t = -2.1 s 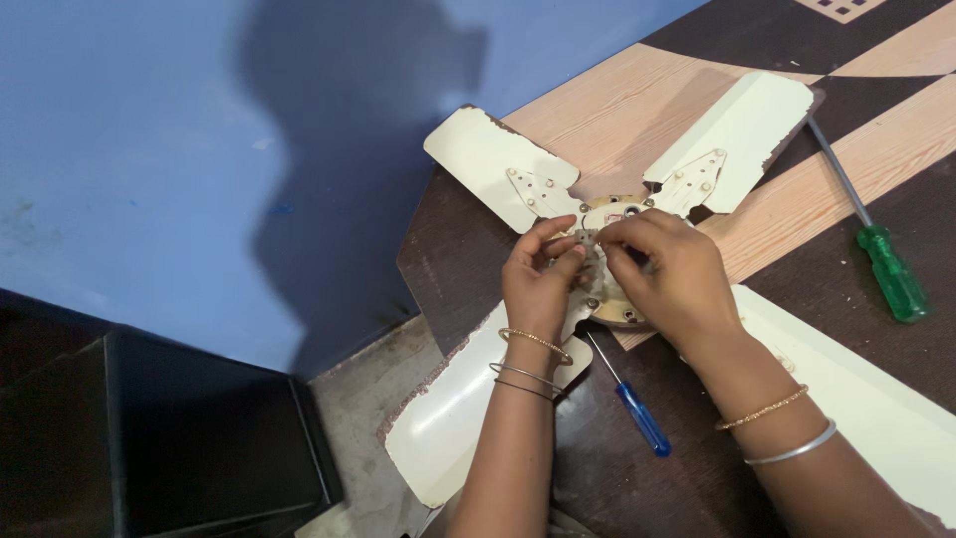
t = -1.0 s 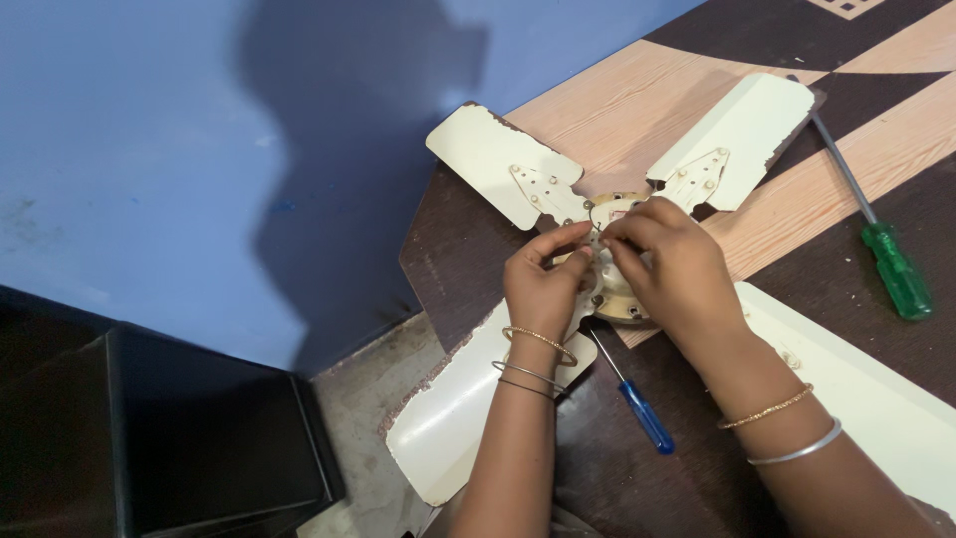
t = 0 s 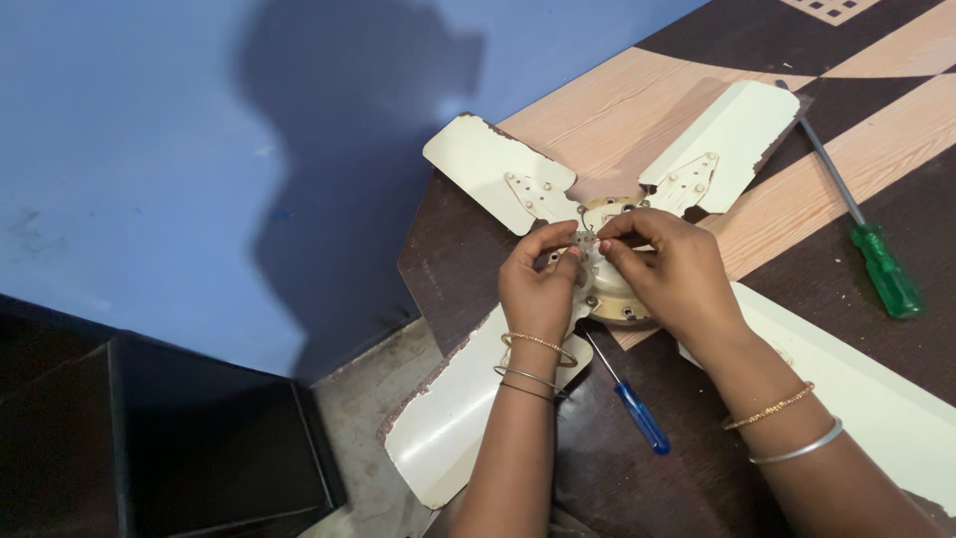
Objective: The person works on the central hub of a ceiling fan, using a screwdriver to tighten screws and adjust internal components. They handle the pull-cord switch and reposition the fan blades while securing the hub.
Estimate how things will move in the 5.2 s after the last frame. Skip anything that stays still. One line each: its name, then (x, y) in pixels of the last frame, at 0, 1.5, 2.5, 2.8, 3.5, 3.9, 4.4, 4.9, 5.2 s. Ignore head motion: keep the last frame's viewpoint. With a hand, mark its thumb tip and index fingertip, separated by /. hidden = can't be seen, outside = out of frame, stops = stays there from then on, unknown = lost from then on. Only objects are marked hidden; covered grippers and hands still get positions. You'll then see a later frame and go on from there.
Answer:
blue-handled screwdriver: (630, 399) (638, 437) (693, 265) (717, 285) (738, 272) (731, 272) stops
right hand: (603, 246)/(607, 229) (607, 384)/(621, 363) (691, 294)/(693, 258) (714, 288)/(694, 258) (730, 284)/(721, 235) (726, 266)/(731, 236) (714, 274)/(724, 242) stops

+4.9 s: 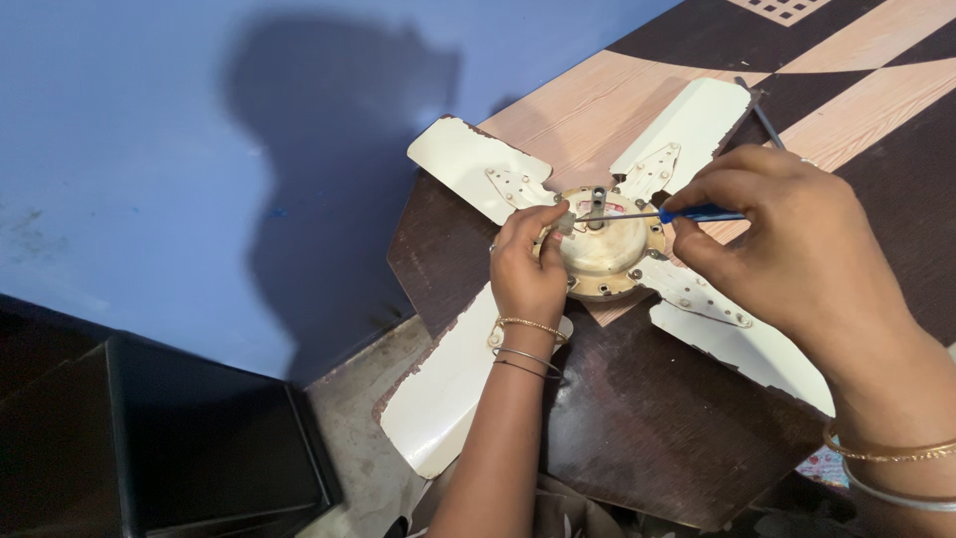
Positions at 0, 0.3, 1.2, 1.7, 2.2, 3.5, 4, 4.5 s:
blue-handled screwdriver: (678, 215) (676, 217) (668, 229) (670, 246) (672, 232) (660, 247) (661, 254) (664, 242)
left hand: (557, 234)/(564, 208) (559, 234)/(563, 207) (554, 239)/(567, 212) (549, 246)/(568, 214) (550, 245)/(568, 216) (541, 253)/(562, 225) (542, 248)/(557, 222) (549, 249)/(562, 222)
right hand: (675, 234)/(685, 204) (672, 235)/(682, 205) (667, 242)/(673, 213) (674, 269)/(677, 214) (670, 239)/(684, 221) (653, 267)/(656, 237) (643, 274)/(658, 233) (642, 248)/(661, 228)

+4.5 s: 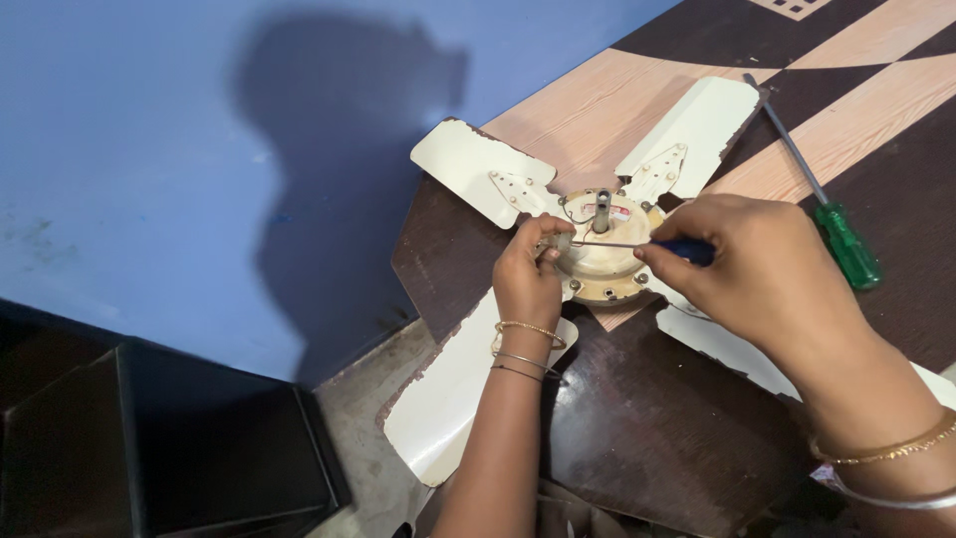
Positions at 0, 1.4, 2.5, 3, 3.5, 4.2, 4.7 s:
blue-handled screwdriver: (665, 248) (655, 255) (640, 268) (628, 264) (644, 269) (630, 268) (657, 275)
right hand: (642, 254)/(661, 233) (670, 252)/(678, 238) (631, 280)/(636, 260) (642, 269)/(644, 276) (637, 280)/(639, 261) (642, 272)/(658, 268) (636, 284)/(650, 268)

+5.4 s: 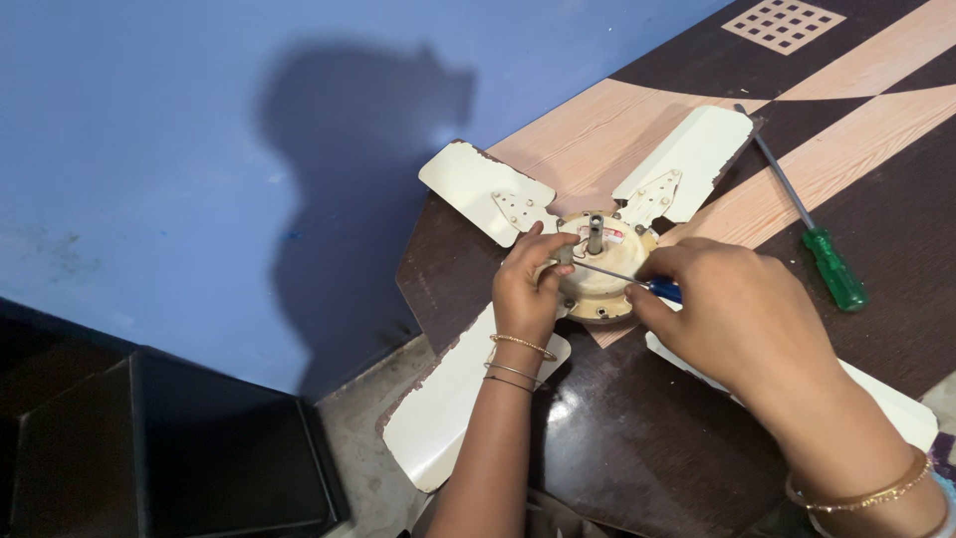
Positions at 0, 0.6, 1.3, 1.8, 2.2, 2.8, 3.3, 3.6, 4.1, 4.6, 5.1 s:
blue-handled screwdriver: (653, 287) (638, 274) (726, 260) (663, 277) (684, 266) (694, 245) (673, 244) (700, 239) (801, 263) (675, 288) (664, 267)
white cylindrical capacitor with wires: hidden hidden hidden hidden hidden hidden hidden (674, 241) (749, 234) (656, 250) (628, 243)
small grey terminal block with bracket: (563, 256) (569, 256) (564, 252) (560, 250) (556, 247) (561, 254) (572, 262) (574, 266) (591, 270) (583, 265) (580, 269)
left hand: (564, 265)/(572, 239) (566, 266)/(579, 237) (567, 265)/(565, 239) (562, 266)/(562, 240) (559, 263)/(557, 236) (573, 256)/(557, 235) (563, 267)/(563, 238) (568, 274)/(562, 237) (572, 258)/(561, 234) (592, 281)/(572, 247) (597, 281)/(571, 253)
right hand: (633, 295)/(650, 275) (681, 288)/(662, 275) (724, 280)/(722, 249) (647, 288)/(656, 263) (678, 275)/(683, 250) (668, 263)/(683, 251) (660, 253)/(668, 200) (684, 265)/(707, 206) (785, 232)/(760, 242) (655, 270)/(641, 247) (618, 263)/(639, 228)

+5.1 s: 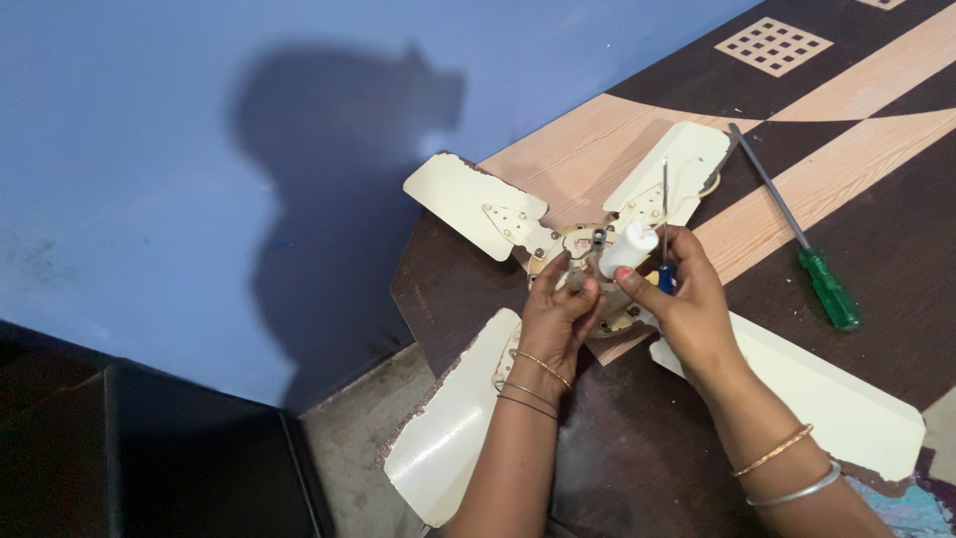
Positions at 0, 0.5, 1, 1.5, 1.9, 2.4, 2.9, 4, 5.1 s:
blue-handled screwdriver: (665, 275) (654, 270) (658, 274) (687, 293) (674, 294) (675, 279) (672, 285) (659, 289) (739, 260)
white cylindrical capacitor with wires: (627, 251) (615, 256) (614, 261) (668, 254) (635, 253) (623, 251) (614, 252) (605, 252) (586, 244)
small grey terminal block with bracket: (577, 275) (571, 271) (572, 268) (583, 261) (588, 259) (579, 250) (579, 257) (589, 267) (585, 274)
left hand: (594, 288)/(567, 258) (588, 281)/(561, 258) (584, 276)/(561, 261) (564, 267)/(562, 248) (575, 265)/(582, 263) (580, 264)/(564, 254) (588, 259)/(581, 234) (596, 274)/(585, 246) (568, 259)/(568, 246)
right hand: (618, 271)/(639, 236) (609, 279)/(626, 243) (604, 291)/(638, 231) (682, 256)/(682, 243) (643, 271)/(661, 243) (617, 271)/(637, 237) (611, 275)/(632, 239) (608, 285)/(624, 241) (683, 243)/(689, 203)

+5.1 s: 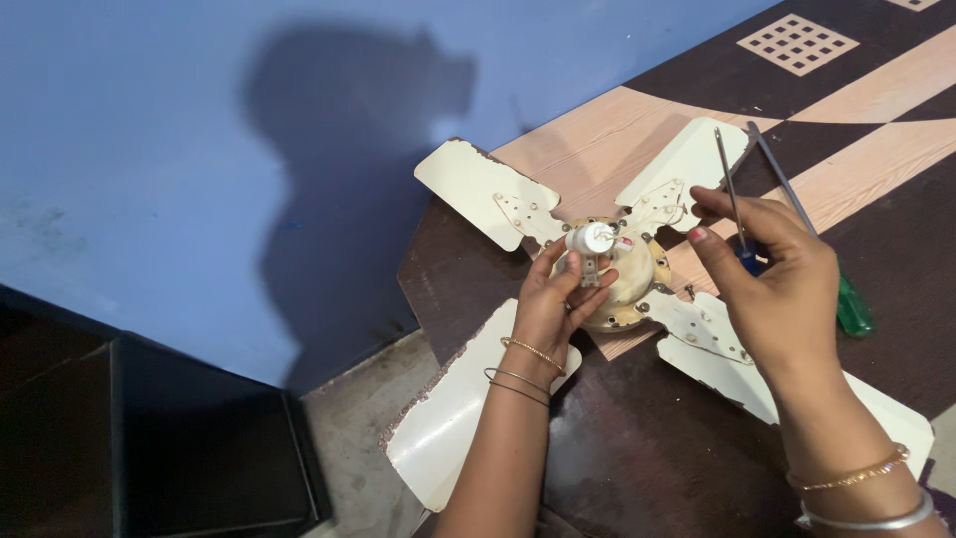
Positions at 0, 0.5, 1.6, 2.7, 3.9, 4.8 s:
blue-handled screwdriver: (748, 259) (746, 259) (672, 274) (732, 262) (672, 287) (687, 275)
left hand: (574, 253)/(573, 240) (575, 261)/(573, 238) (606, 267)/(608, 254) (577, 253)/(565, 254) (585, 285)/(599, 272) (607, 272)/(604, 261)
right hand: (691, 240)/(700, 200) (687, 238)/(693, 220) (622, 270)/(654, 237) (676, 246)/(692, 221) (623, 284)/(637, 233) (627, 273)/(651, 223)

